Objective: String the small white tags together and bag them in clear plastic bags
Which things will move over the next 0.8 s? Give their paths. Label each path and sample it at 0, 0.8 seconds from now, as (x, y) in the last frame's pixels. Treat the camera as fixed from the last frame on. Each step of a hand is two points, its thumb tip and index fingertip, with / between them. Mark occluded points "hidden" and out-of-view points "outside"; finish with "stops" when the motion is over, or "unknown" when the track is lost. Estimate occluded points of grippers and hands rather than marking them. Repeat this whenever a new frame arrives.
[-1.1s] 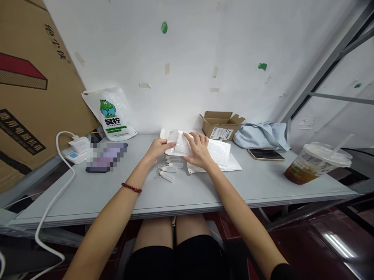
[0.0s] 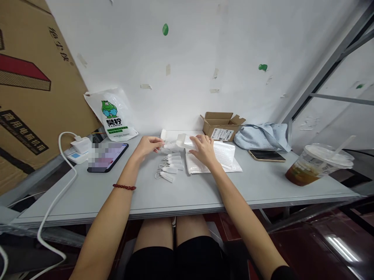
left hand: (167, 145)/(165, 145) (174, 146)/(175, 145)

